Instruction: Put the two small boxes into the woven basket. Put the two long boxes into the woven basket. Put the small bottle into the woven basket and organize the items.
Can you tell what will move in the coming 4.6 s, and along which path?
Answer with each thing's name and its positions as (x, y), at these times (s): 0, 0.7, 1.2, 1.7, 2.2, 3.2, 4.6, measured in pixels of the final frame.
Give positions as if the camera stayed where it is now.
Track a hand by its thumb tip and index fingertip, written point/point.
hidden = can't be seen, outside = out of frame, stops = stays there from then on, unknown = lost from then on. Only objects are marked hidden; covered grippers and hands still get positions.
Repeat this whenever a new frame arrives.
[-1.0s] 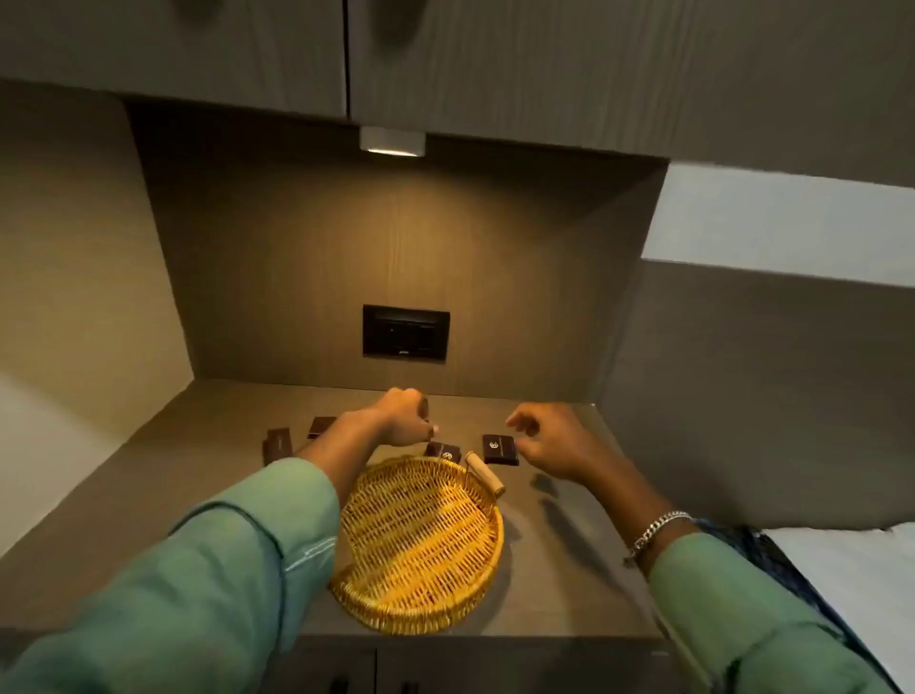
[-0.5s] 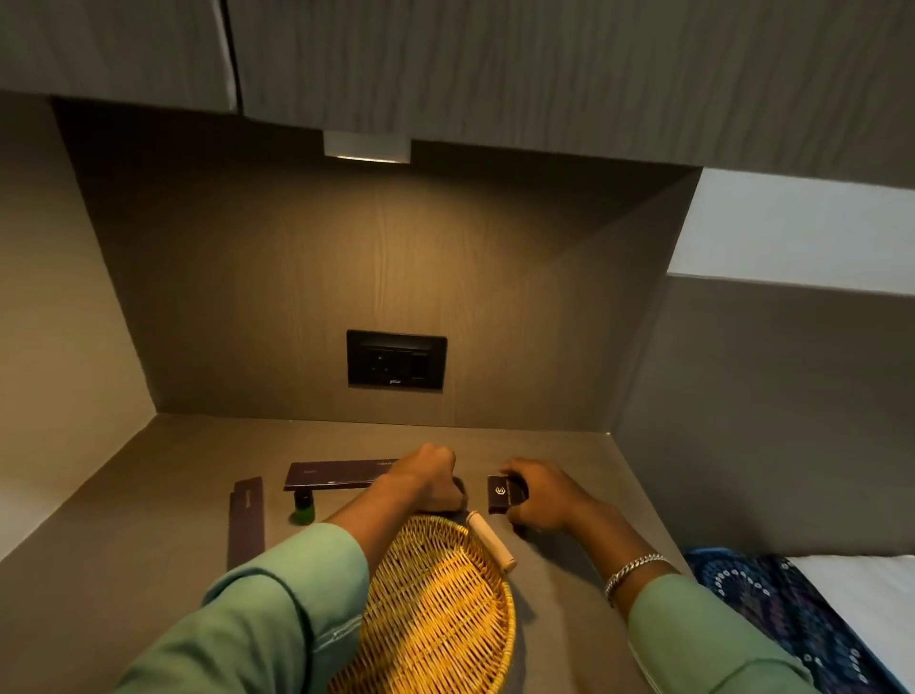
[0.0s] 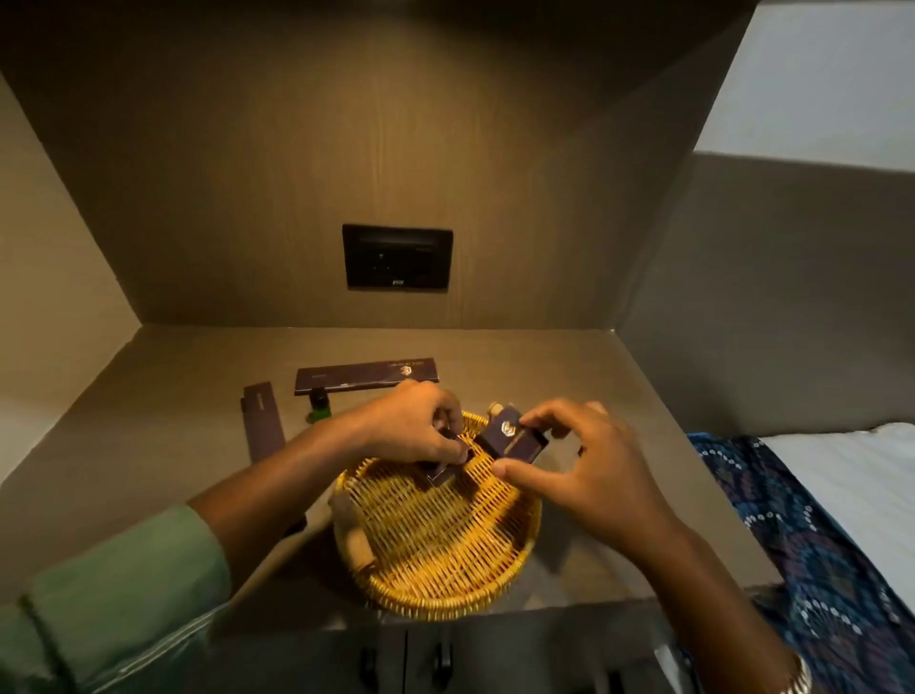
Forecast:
small dark square box: (446, 461) (446, 498) stops
small dark square box: (510, 436) (476, 535) (489, 544) stops
long brown box: (265, 434) (265, 434) (271, 466) (304, 409) (390, 496) (381, 511) (378, 514)
long flat brown box: (366, 375) (366, 375) (357, 372) (374, 340) (442, 414) (453, 448) (459, 446)
small green bottle with black cap: (319, 405) (319, 405) (319, 405) (319, 405) (319, 405) (319, 405) (417, 462)
left hand: (466, 451)/(461, 436) (467, 477)/(471, 447) (276, 388)/(256, 390) (302, 328)/(275, 330) (383, 410)/(347, 397) (360, 431)/(320, 412) (382, 552)/(363, 529)
right hand: (496, 473)/(515, 426) (449, 544)/(487, 511) (393, 369)/(381, 336) (387, 358)/(375, 310) (444, 444)/(432, 367) (413, 408)/(427, 365) (420, 469)/(382, 443)

